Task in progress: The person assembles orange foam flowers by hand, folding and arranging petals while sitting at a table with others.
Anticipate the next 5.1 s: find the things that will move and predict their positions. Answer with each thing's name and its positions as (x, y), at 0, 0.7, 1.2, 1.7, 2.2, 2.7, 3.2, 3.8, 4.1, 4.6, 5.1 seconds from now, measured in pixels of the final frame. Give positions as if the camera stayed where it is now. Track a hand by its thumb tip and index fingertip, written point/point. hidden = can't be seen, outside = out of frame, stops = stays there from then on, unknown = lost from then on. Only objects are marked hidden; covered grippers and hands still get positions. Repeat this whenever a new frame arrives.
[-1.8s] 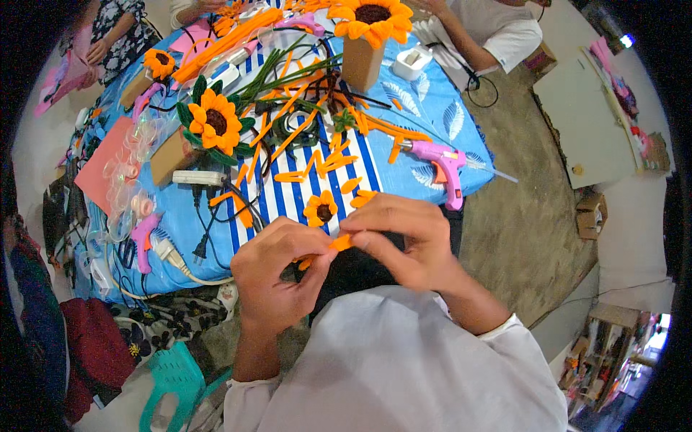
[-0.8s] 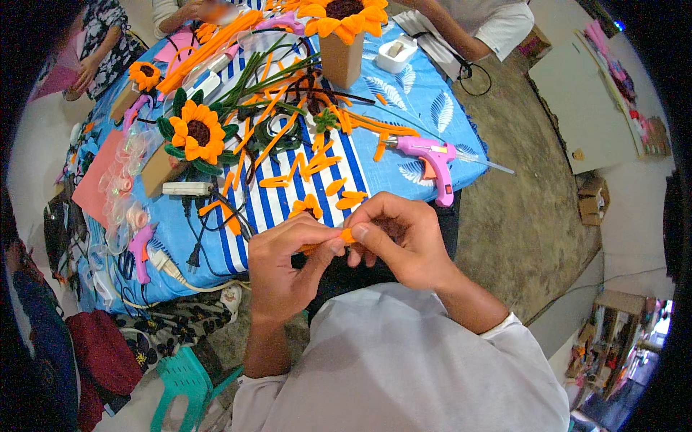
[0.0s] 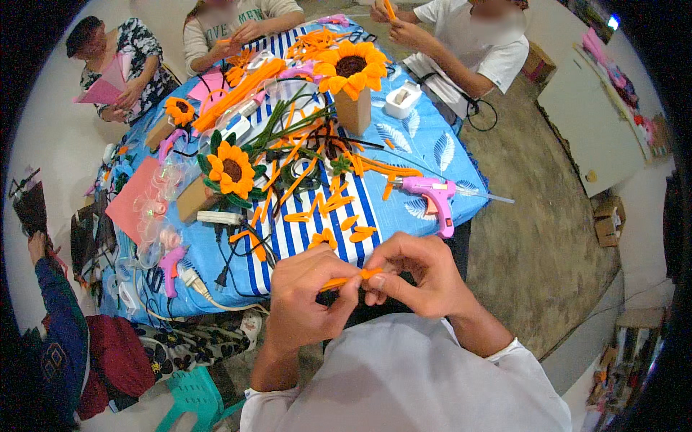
orange pipe-cleaner petal: (359, 276) (363, 260) (320, 242) (339, 262) (352, 257) (366, 267) (377, 277) (384, 290) (387, 282) (383, 266) (374, 269)
left hand: (353, 277)/(352, 276) (357, 267)/(356, 255) (329, 252)/(330, 246) (341, 266)/(338, 271) (348, 259)/(341, 259) (362, 269)/(360, 268) (366, 279)/(360, 278) (369, 289)/(370, 286) (374, 291)/(369, 283) (370, 279)/(379, 274) (367, 272)/(365, 277)
right hand: (377, 273)/(374, 272) (380, 261)/(382, 252) (335, 253)/(334, 251) (352, 265)/(340, 256) (361, 262)/(362, 247) (378, 266)/(378, 263) (387, 269)/(382, 267) (393, 286)/(396, 278) (393, 282)/(390, 276) (388, 271)/(385, 274) (390, 272)/(392, 268)

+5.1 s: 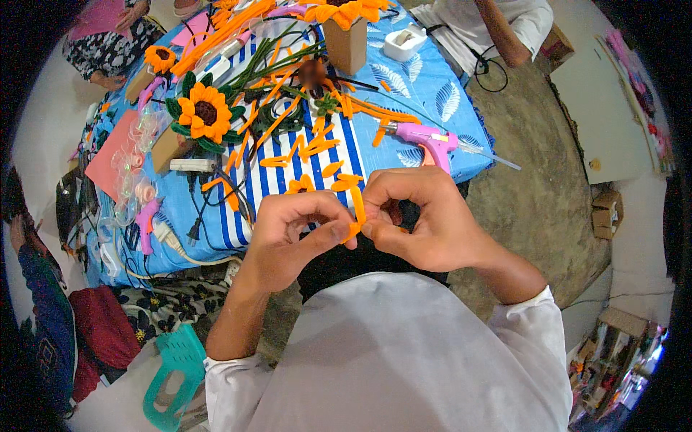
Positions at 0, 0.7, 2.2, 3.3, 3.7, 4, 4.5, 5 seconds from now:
orange pipe-cleaner petal: (356, 226) (364, 224) (364, 227) (357, 229) (328, 185) (334, 194) (347, 189) (376, 192)
left hand: (347, 228)/(344, 233) (348, 220)/(347, 205) (349, 226)/(344, 213) (345, 221)/(345, 219) (318, 180)/(313, 177) (323, 189)/(325, 183) (342, 193)/(339, 185) (372, 194)/(374, 187)
right hand: (375, 231)/(378, 225) (381, 221)/(384, 219) (374, 226)/(374, 226) (362, 228)/(362, 227) (336, 195)/(338, 189) (346, 190)/(347, 197) (365, 192)/(366, 196) (390, 192)/(395, 202)

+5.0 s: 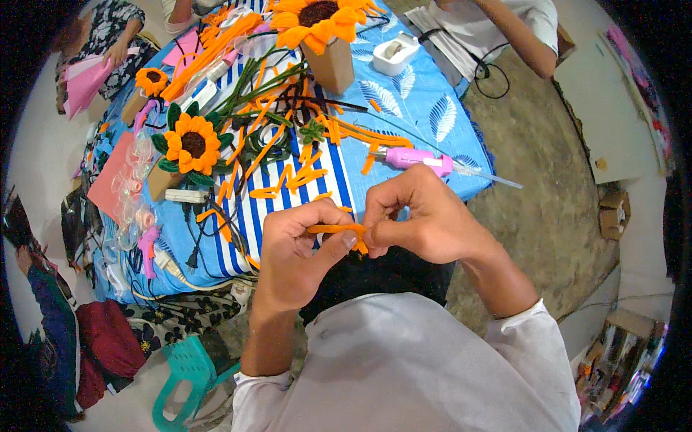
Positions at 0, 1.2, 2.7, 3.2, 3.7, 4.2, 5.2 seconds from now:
orange pipe-cleaner petal: (356, 233) (329, 227) (307, 272) (320, 274) (327, 253) stops
left hand: (352, 235)/(353, 228) (321, 231)/(318, 222) (301, 273)/(296, 272) (315, 271)/(310, 266) (320, 257)/(312, 248) (321, 262)/(310, 241) (311, 255)/(301, 246)
right hand: (370, 234)/(375, 243) (337, 230)/(336, 230) (314, 279)/(306, 272) (326, 275)/(321, 271) (335, 246)/(329, 243) (329, 239)/(325, 235) (318, 259)/(319, 243)

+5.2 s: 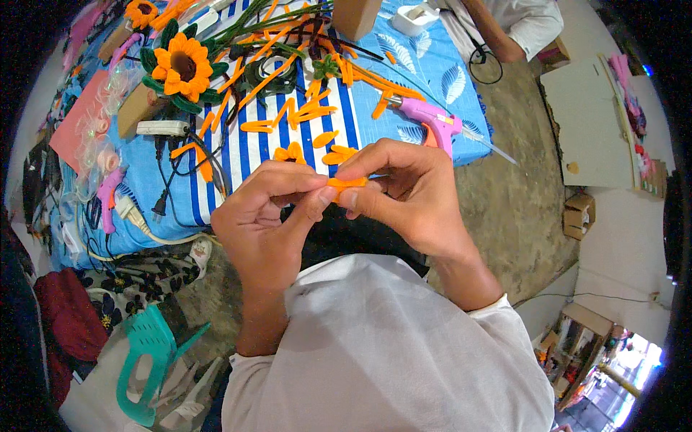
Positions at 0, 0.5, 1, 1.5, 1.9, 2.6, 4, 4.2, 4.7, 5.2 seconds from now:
orange pipe-cleaner petal: (343, 187) (336, 178) (337, 182) (338, 183) (346, 178) (357, 192) (348, 196) (352, 195) (356, 180) (339, 196)
left hand: (326, 190)/(318, 177) (324, 182)/(314, 173) (317, 192)/(310, 181) (323, 188)/(324, 179) (325, 179)/(320, 169) (338, 190)/(333, 180) (341, 206)/(337, 186) (338, 200)/(335, 183) (337, 179)/(338, 176) (335, 194)/(301, 158)
right hand: (340, 193)/(340, 175) (343, 174)/(334, 173) (339, 185)/(334, 179) (349, 185)/(341, 171) (349, 187)/(346, 164) (365, 176)/(360, 167) (358, 207)/(360, 188) (360, 204)/(361, 187) (344, 193)/(354, 197) (351, 211)/(361, 198)

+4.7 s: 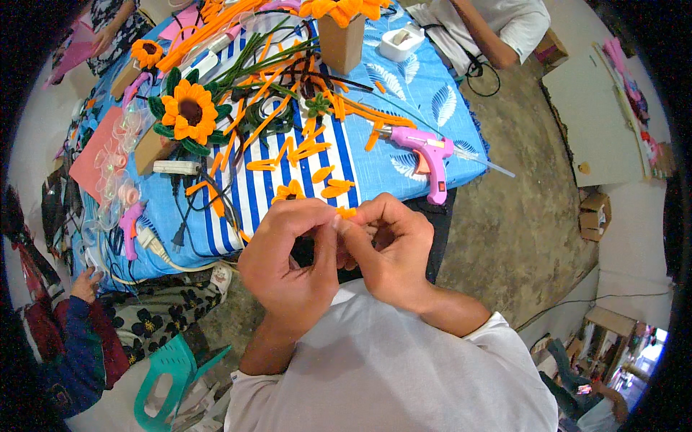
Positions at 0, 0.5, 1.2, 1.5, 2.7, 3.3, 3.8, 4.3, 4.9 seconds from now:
orange pipe-cleaner petal: (345, 214) (330, 230) (332, 239) (334, 235) (154, 187) (285, 233) (296, 244) (317, 255) (318, 260)
left hand: (327, 215)/(325, 213) (326, 228)/(292, 200) (338, 233)/(327, 201) (336, 244)/(336, 234) (141, 200)/(141, 191) (287, 234)/(285, 229) (300, 244)/(295, 242) (312, 254)/(311, 256) (312, 258)/(308, 252)
right hand: (337, 226)/(347, 228) (344, 241)/(350, 231) (354, 245)/(353, 233) (350, 249)/(354, 237) (123, 44)/(135, 10) (298, 242)/(305, 234) (306, 242)/(314, 243) (327, 240)/(324, 252) (333, 250)/(330, 256)

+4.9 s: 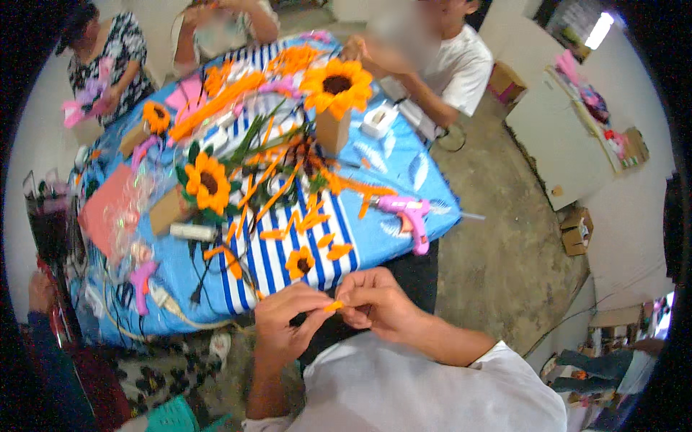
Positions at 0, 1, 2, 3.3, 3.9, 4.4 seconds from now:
orange pipe-cleaner petal: (333, 307) (341, 246) stops
bent orange pipe-cleaner piece: (294, 220) (294, 220) (294, 220) (311, 227) (253, 226) (263, 262)
left hand: (329, 305)/(326, 299) (288, 265)/(290, 270) (259, 245)/(266, 245) (300, 225)/(299, 221) (250, 231)/(249, 217) (265, 270)/(261, 260)
right hand: (345, 297)/(343, 303) (364, 243)/(362, 238) (347, 237)/(341, 229) (344, 209)/(337, 201) (319, 232)/(320, 225) (332, 217)/(329, 211)

